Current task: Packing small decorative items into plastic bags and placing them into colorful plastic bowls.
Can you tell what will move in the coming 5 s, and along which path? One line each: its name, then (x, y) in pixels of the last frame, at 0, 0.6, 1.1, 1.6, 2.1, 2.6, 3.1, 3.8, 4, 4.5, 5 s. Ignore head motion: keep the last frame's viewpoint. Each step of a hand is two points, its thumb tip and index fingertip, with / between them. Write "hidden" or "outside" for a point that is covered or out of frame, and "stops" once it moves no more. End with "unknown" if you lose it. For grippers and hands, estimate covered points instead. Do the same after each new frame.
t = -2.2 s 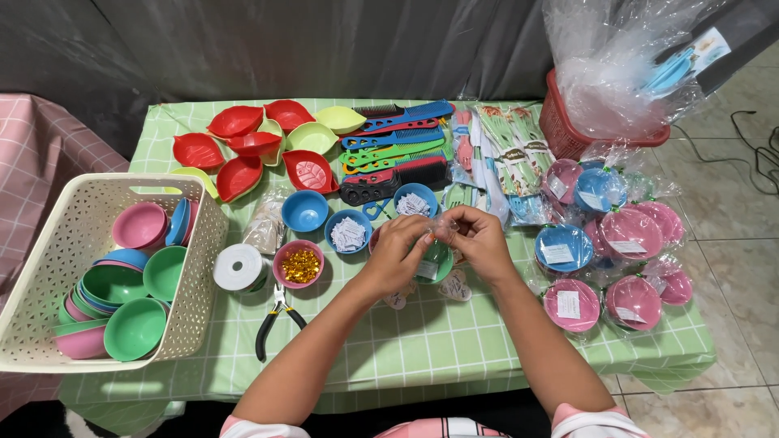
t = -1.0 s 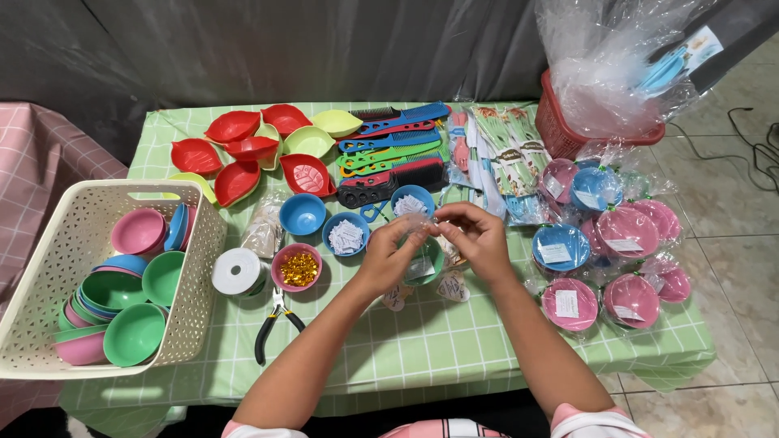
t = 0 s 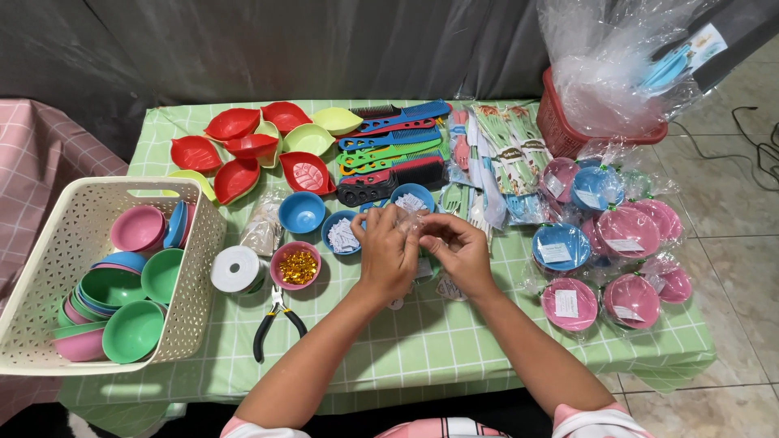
green bowl in clear plastic bag: (425, 262) (431, 264) (432, 268) (428, 258) (418, 277) (398, 272) (402, 267) (442, 232) (443, 231) (443, 232) (440, 277)
left hand: (420, 226)/(415, 240) (425, 247)/(420, 245) (428, 243)/(432, 228) (424, 227)/(418, 227) (429, 240)/(426, 239) (425, 247)/(402, 220) (426, 244)/(415, 219) (392, 243)/(393, 238) (388, 254)/(386, 247) (380, 250)/(391, 240) (404, 244)/(415, 240)
right hand: (418, 237)/(421, 221) (427, 230)/(438, 210) (427, 234)/(435, 215) (441, 222)/(443, 201) (431, 247)/(425, 223) (415, 264)/(409, 238) (420, 251)/(428, 243) (471, 210)/(471, 205) (474, 209)/(475, 203) (474, 209)/(475, 204) (433, 242)/(444, 240)

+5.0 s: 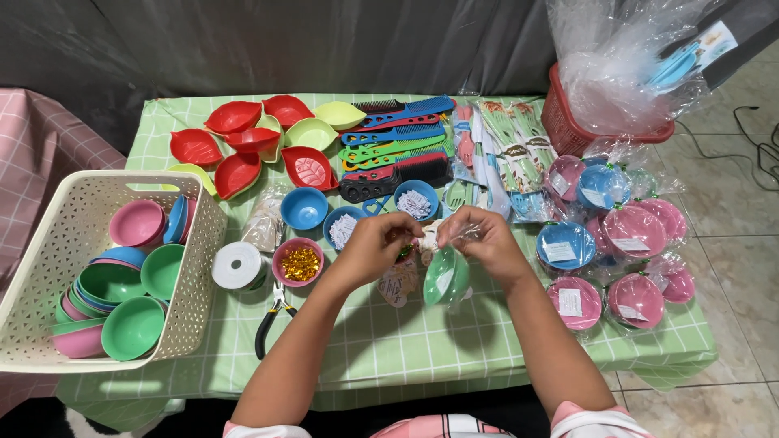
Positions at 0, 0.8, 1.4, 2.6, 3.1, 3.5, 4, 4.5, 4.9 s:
green bowl in clear plastic bag: (446, 275) (426, 266) (433, 260) (441, 267) (436, 260) (432, 261) (426, 278) (417, 284) (417, 274)
metallic twist tie: (417, 236) (430, 231) hidden (428, 244) (429, 230) (427, 228) (432, 246) (421, 249) (427, 243)
left hand: (408, 242)/(419, 237) (436, 240)/(436, 246) (438, 223)/(445, 220) (431, 246)/(437, 216) (430, 231)/(425, 227) (426, 227)/(425, 225) (436, 243)/(429, 234) (433, 260)/(417, 227) (430, 257)/(424, 229)
right hand: (439, 240)/(450, 238) (444, 219)/(432, 212) (448, 218)/(465, 189) (432, 238)/(441, 204) (433, 229)/(447, 204) (449, 219)/(446, 201) (436, 247)/(435, 229) (428, 257)/(428, 248) (428, 249)/(428, 240)

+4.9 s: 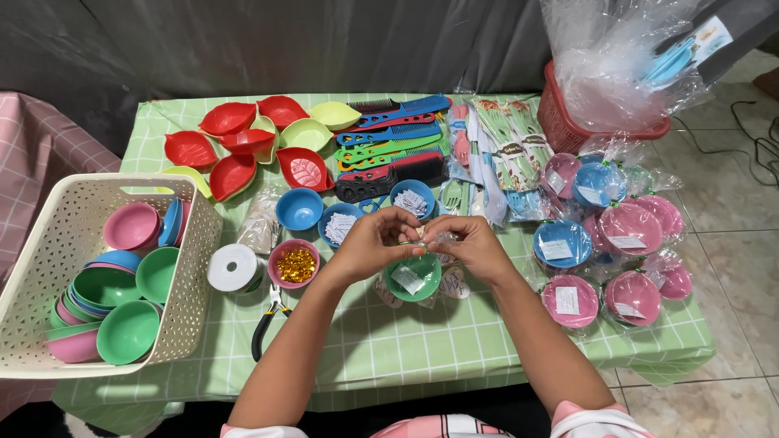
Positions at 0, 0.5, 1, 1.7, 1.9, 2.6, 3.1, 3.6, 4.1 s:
green bowl in clear plastic bag: (413, 274) (416, 267) (421, 261) (438, 258) (438, 257) (428, 258) (436, 262) (428, 259) (424, 253)
metallic twist tie: (422, 242) (423, 233) (422, 232) hidden hidden (432, 230) (437, 233) (429, 227) hidden
left hand: (425, 256)/(420, 228) (424, 240)/(421, 235) (412, 240)/(414, 235) (434, 236)/(440, 242) (434, 237)/(440, 239) (431, 238)/(431, 231) (437, 239)/(435, 233) (424, 223)/(419, 225) (421, 221)/(418, 221)
right hand: (423, 248)/(424, 239) (420, 243)/(423, 231) (422, 235)/(427, 231) (435, 222)/(437, 220) (434, 222)/(438, 217) (432, 224)/(437, 217) (437, 217)/(450, 195) (424, 232)/(442, 225) (423, 231)/(426, 229)

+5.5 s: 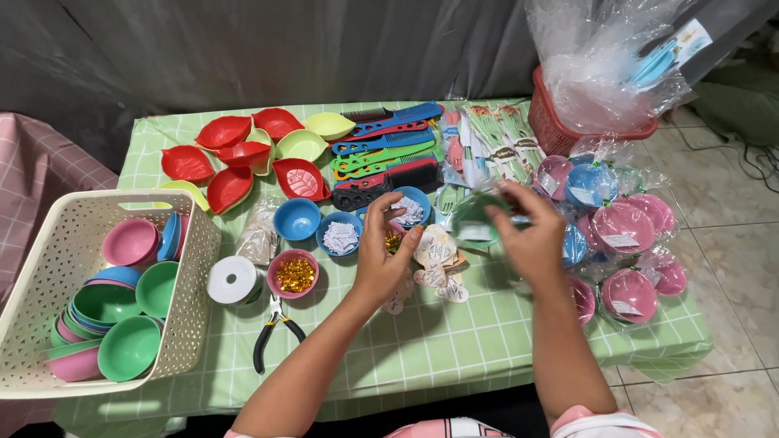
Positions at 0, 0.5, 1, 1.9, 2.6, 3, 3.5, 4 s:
green bowl in clear plastic bag: (478, 220) (529, 289) (514, 283) stops
clear plastic bag: hidden hidden hidden (586, 115) (430, 275) (448, 289) (436, 286) (446, 281)
left hand: (417, 226)/(400, 197) (426, 240)/(426, 222) (430, 251)/(426, 238) (414, 226)/(416, 219) (417, 232)/(413, 226) (424, 246)/(424, 238) (416, 233)/(410, 229) (107, 247)/(74, 252)
right hand: (486, 213)/(497, 193) (537, 278)/(531, 270) (567, 205)/(569, 198) (629, 94)/(623, 84) (439, 225)/(441, 214) (437, 230)/(439, 228) (448, 221)/(449, 228) (454, 213)/(458, 220)

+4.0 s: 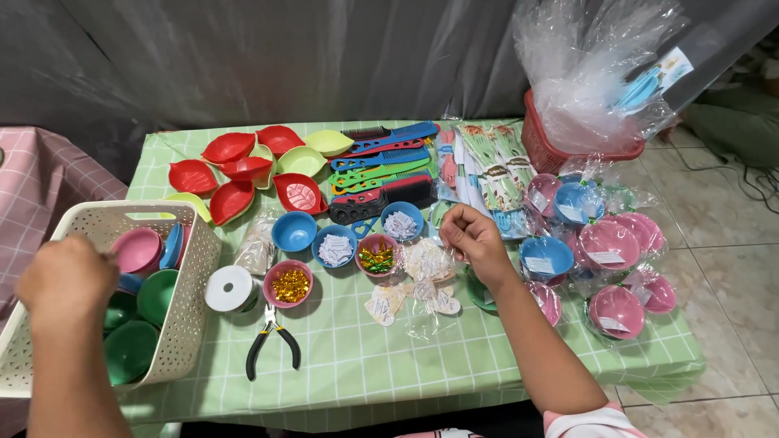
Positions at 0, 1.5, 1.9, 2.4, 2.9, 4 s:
pink plastic bowl: hidden (324, 241) (392, 220) (404, 236) (404, 238) (413, 226)
left hand: (113, 253)/(82, 257) (313, 231)/(330, 207) (372, 209)/(379, 188) (386, 225)/(403, 206) (401, 240)/(393, 199) (333, 225)/(336, 226)
right hand: (442, 227)/(445, 233) (429, 240)/(431, 246) (422, 246)/(423, 251) (424, 232)/(421, 230) (427, 227)/(415, 212) (427, 235)/(429, 198)

